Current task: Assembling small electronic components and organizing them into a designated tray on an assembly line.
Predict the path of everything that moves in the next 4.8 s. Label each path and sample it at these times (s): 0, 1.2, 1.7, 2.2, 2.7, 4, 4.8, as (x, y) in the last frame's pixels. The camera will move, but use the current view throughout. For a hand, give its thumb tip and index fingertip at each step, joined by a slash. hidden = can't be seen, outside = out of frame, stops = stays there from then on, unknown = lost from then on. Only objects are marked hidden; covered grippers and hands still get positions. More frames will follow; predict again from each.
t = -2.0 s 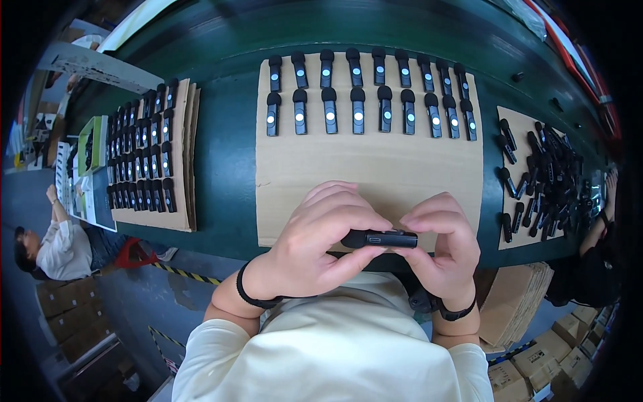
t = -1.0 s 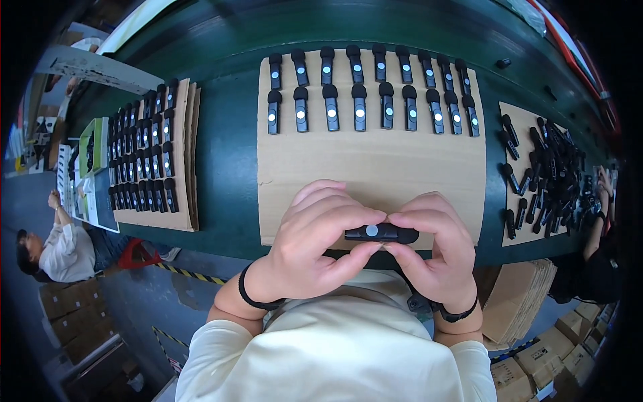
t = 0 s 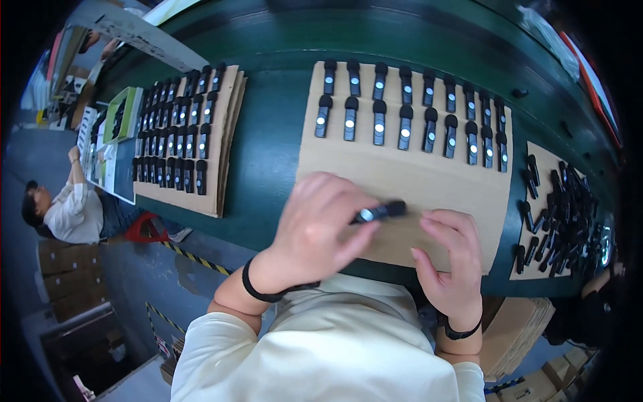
small black clip-on microphone: (380, 212) (313, 160) stops
small black clip-on microphone: (519, 92) (519, 92) (519, 92) (494, 59) (459, 219) (379, 248) (328, 176)
left hand: (364, 224)/(370, 203) (320, 181)/(309, 162) (311, 187)/(296, 174) (325, 204)/(314, 192) (382, 236)/(389, 206) (392, 259)/(399, 236) (315, 200)/(294, 155)
right hand: (416, 248)/(423, 226) (453, 243)/(455, 224) (522, 105)/(520, 93) (496, 78)/(493, 69) (475, 238)/(479, 212) (410, 258)/(420, 242) (362, 200)/(352, 189)

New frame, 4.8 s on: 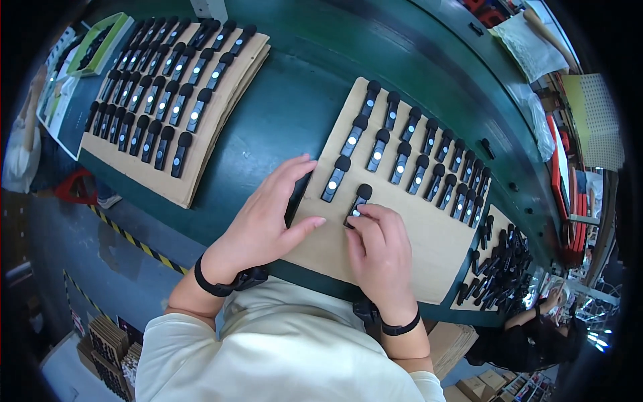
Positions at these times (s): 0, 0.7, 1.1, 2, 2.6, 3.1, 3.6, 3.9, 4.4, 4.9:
small black clip-on microphone: (358, 205) (362, 191) stops
small black clip-on microphone: (487, 149) (487, 149) (487, 149) (485, 124) (444, 281) (422, 295) (418, 289) (408, 274) (390, 214) (393, 206)
small black clip-on microphone: (513, 187) (513, 187) (513, 187) (496, 129) (465, 297) (445, 312) (447, 305) (433, 297) (394, 253) (402, 252)
left hand: (316, 217)/(311, 164) (316, 222)/(312, 161) (314, 202)/(303, 151) (293, 184)/(284, 138) (396, 288)/(420, 255) (389, 290)/(406, 274) (389, 286)/(405, 272) (377, 273)/(391, 257) (311, 208)/(314, 188) (325, 243)/(340, 213)
right hand: (360, 227)/(360, 217) (457, 249)/(468, 229) (508, 190)/(511, 179) (481, 141)/(484, 132) (428, 286)/(442, 271) (407, 292)/(423, 280) (402, 289)/(422, 275) (396, 277)/(407, 259) (382, 239)/(389, 224) (380, 242)/(394, 218)

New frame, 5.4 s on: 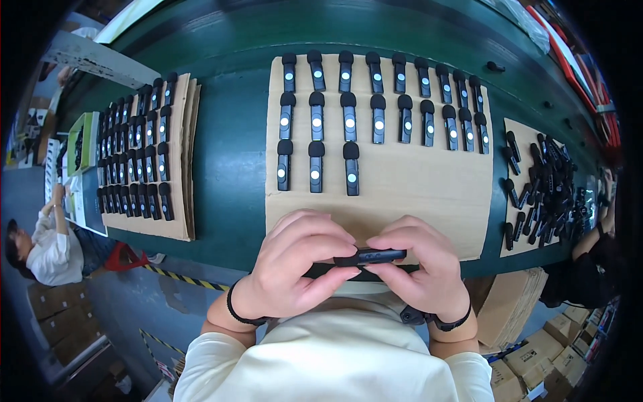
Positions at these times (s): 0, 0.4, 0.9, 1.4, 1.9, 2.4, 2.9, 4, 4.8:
small black clip-on microphone: (370, 257) (382, 265) (393, 262) (393, 256) (392, 201) (379, 172) stops
small black clip-on microphone: (495, 66) (495, 66) (495, 66) (495, 66) (495, 66) (495, 66) (495, 66) (495, 66) (392, 25)
small black clip-on microphone: (548, 105) (548, 105) (548, 105) (548, 105) (548, 105) (548, 105) (548, 105) (548, 105) (518, 53)
left hand: (354, 271)/(350, 248) (370, 277)/(369, 247) (370, 266)/(378, 246) (374, 262)/(379, 238) (340, 237)/(339, 213) (269, 211)/(260, 194) (243, 210)/(240, 200) outside (374, 28)/(370, 27)
right hand: (368, 266)/(370, 234) (380, 267)/(388, 250) (385, 263)/(398, 245) (390, 260)/(404, 243) (397, 218)/(399, 202) (386, 207)/(382, 194) (426, 216)/(432, 199) (524, 109)/(524, 96) (500, 61)/(494, 50)

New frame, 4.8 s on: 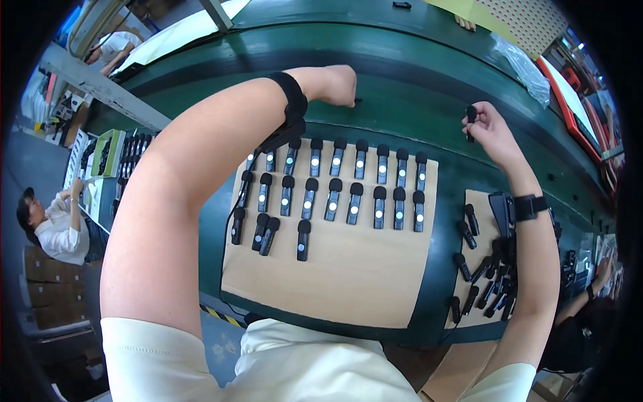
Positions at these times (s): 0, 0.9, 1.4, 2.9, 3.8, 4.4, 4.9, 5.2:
small black clip-on microphone: (357, 102) (303, 310) (294, 299) (316, 242) stops
small black clip-on microphone: (470, 122) (317, 346) (313, 316) (306, 287) (280, 292) (287, 294) (295, 296) (302, 289)
left hand: (345, 103)/(344, 101) (291, 320)/(291, 299) (294, 304)/(291, 288) (264, 283)/(261, 264) (286, 301)/(285, 281) (290, 299)/(289, 283) (296, 297)/(296, 281) (296, 295)/(297, 280)
right hand: (470, 128)/(464, 116) (316, 322)/(322, 304) (308, 309)/(311, 291) (337, 286)/(326, 263) (299, 303)/(297, 282) (304, 302)/(303, 285) (310, 306)/(309, 287) (324, 297)/(317, 281)

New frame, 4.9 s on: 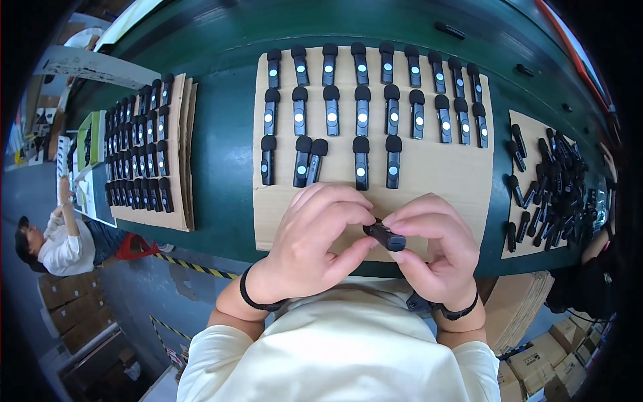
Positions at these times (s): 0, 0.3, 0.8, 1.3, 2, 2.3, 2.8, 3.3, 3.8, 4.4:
small black clip-on microphone: (384, 236) (387, 225) (413, 173) (415, 163) stops
small black clip-on microphone: (449, 30) (449, 30) (449, 30) (449, 30) (449, 30) (391, 7) outside (397, 246) (362, 252) (367, 242)
small black clip-on microphone: (524, 70) (524, 70) (524, 70) (524, 70) (524, 70) (495, 29) hidden (430, 245) (413, 258) (431, 254)
left hand: (364, 240)/(366, 218) (362, 237)/(365, 217) (299, 208)/(292, 191) (265, 195)/(260, 176) outside (367, 19)/(362, 12) (391, 7)/(382, 8) (358, 249)/(364, 223) (351, 254)/(346, 230) (364, 254)/(367, 228)
right hand: (389, 247)/(395, 221) (401, 233)/(400, 212) (422, 207)/(420, 198) (455, 197)/(453, 179) (503, 67)/(499, 52) (487, 54)/(478, 39) (515, 51)/(507, 38) (400, 254)/(405, 220) (382, 256)/(381, 234) (389, 249)/(391, 226)

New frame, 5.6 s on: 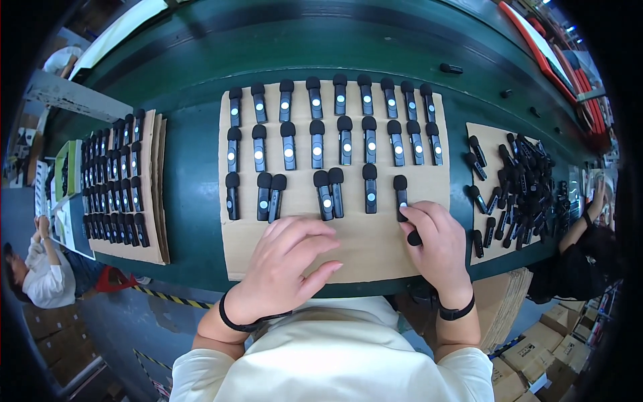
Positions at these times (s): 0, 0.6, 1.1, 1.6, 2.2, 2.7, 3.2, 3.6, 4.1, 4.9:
small black clip-on microphone: (415, 237) (352, 262) (338, 259) (342, 263) (345, 260) (361, 255) (421, 202) (418, 189) stops
small black clip-on microphone: (451, 68) (451, 68) (451, 68) (451, 68) (451, 68) (451, 68) (451, 68) (451, 68) (451, 68) (319, 51)
small black clip-on microphone: (505, 93) (505, 93) (505, 93) (505, 93) (505, 93) (505, 93) (505, 93) (505, 93) (505, 93) (410, 54)
left hand: (335, 266)/(334, 246) (346, 278)/(348, 252) (333, 273)/(328, 247) (333, 269)/(333, 248) (335, 268)/(333, 244) (346, 263)/(343, 246) (340, 260)/(342, 247) (340, 264)/(337, 250) (236, 147)/(229, 145) (306, 66)/(318, 58)
right hand: (409, 225)/(407, 208) (347, 263)/(337, 235) (354, 260)/(351, 250) (347, 267)/(350, 246) (347, 265)/(353, 245) (366, 259)/(368, 245) (427, 225)/(432, 220) (423, 217)/(425, 209) (472, 163)/(472, 145) (446, 76)/(432, 56)

